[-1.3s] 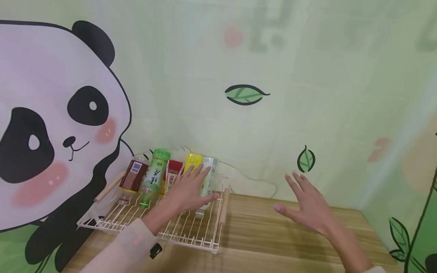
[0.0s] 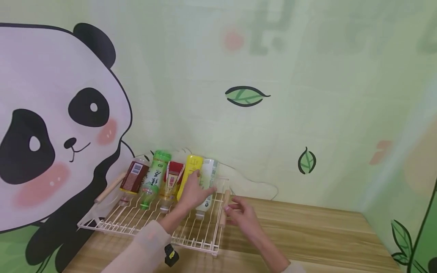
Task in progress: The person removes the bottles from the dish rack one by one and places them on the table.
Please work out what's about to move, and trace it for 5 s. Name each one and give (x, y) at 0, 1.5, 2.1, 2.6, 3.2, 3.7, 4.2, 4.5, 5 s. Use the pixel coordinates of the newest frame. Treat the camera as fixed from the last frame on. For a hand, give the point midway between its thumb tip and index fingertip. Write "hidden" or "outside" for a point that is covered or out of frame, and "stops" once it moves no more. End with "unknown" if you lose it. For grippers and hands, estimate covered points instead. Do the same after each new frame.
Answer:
white and pale green bottle: (207, 185) (218, 187) (218, 187) (220, 184) (225, 182) (240, 186) (248, 203) (251, 202) (274, 194)
left hand: (205, 175) (213, 189) (214, 190) (217, 183) (219, 182) (230, 186) (240, 199) (244, 198) (227, 175)
right hand: (225, 197) (222, 199) (223, 198) (225, 199) (242, 196) (257, 184) (250, 200) (254, 201) (279, 195)

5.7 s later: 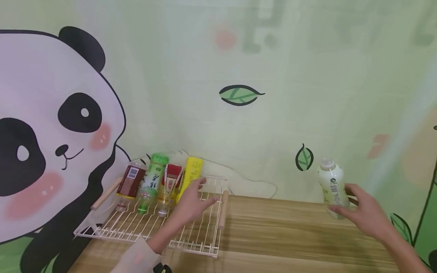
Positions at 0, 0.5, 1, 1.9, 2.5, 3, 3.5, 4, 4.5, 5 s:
white and pale green bottle: (333, 188) (367, 192) (388, 209) (391, 225) (388, 224) (386, 223) (389, 224) (391, 228) stops
yellow bottle: (190, 180) (190, 180) (190, 180) (191, 182) (193, 182) (197, 184) (197, 185) (203, 179) (224, 175) (252, 193)
left hand: (210, 183) (191, 178) (187, 182) (193, 185) (192, 187) (193, 188) (196, 190) (199, 184) (211, 180) (233, 188)
right hand: (321, 191) (347, 195) (364, 207) (367, 222) (364, 222) (363, 222) (363, 228) (354, 242) (310, 203) (265, 191)

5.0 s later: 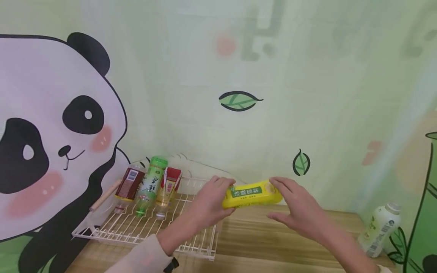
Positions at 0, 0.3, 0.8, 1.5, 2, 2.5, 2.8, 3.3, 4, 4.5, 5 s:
yellow bottle: (250, 195) (248, 204) (246, 209) (247, 207) (268, 200) (322, 202) (339, 213) (345, 222) (349, 228) stops
red and gold label bottle: (168, 190) (168, 190) (168, 190) (168, 190) (168, 190) (168, 190) (168, 190) (174, 183) (178, 183) stops
left hand: (231, 191) (237, 197) (236, 204) (238, 201) (210, 178) (173, 178) (169, 184) (169, 185) (169, 191) stops
right hand: (262, 193) (251, 198) (248, 205) (249, 204) (271, 198) (312, 199) (326, 208) (332, 216) (335, 223) stops

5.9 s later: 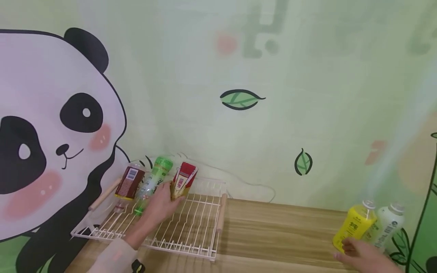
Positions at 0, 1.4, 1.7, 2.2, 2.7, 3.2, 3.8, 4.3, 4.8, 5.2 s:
red and gold label bottle: (182, 184) (239, 201) (241, 201) (246, 206) (248, 207) (269, 204) (311, 208) (317, 219) (318, 223) (318, 225)
left hand: (178, 185) (230, 198) (232, 198) (236, 201) (238, 203) (198, 183) (156, 179) (155, 181) stops
right hand: (324, 240) (241, 196) (242, 196) (246, 201) (248, 204) (269, 201) (300, 205) (307, 212) (307, 217) (308, 219)

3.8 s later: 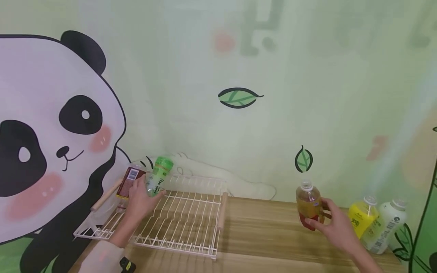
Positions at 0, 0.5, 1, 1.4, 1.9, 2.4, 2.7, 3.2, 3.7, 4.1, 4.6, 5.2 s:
red and gold label bottle: (309, 206) (316, 216) (317, 221) (316, 223) (317, 222) (318, 222) (322, 220) stops
green tea bottle: (156, 179) (157, 179) (156, 180) (157, 179) (160, 177) (170, 176) (183, 177) (216, 186) (235, 209) (236, 210) (238, 209) (239, 206)
left hand: (157, 179) (156, 181) (155, 183) (155, 183) (158, 181) (167, 180) (179, 181) (206, 189) (226, 203) (229, 204) (230, 202) (221, 196)
right hand: (300, 203) (308, 209) (309, 215) (309, 216) (309, 217) (311, 220) (313, 233) (279, 214) (241, 203) (240, 206) (241, 205) (248, 203)

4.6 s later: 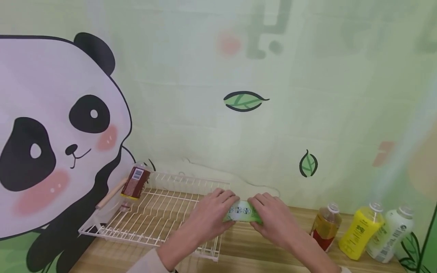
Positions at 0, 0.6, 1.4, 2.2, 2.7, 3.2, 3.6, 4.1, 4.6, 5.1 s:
green tea bottle: (241, 212) (243, 209) (275, 202) (293, 212) (294, 217) (297, 218) (299, 220) stops
dark maroon label bottle: (135, 186) (135, 186) (135, 186) (137, 182) (138, 182) (142, 182) (144, 184) (147, 184) (172, 182) (218, 195)
left hand: (234, 204) (224, 198) (151, 171) (141, 180) (141, 182) (142, 184) (144, 185) (147, 186) (172, 183) (212, 191)
right hand: (244, 207) (251, 206) (272, 204) (284, 210) (285, 215) (288, 217) (290, 217) (291, 225) (291, 227) (257, 202)

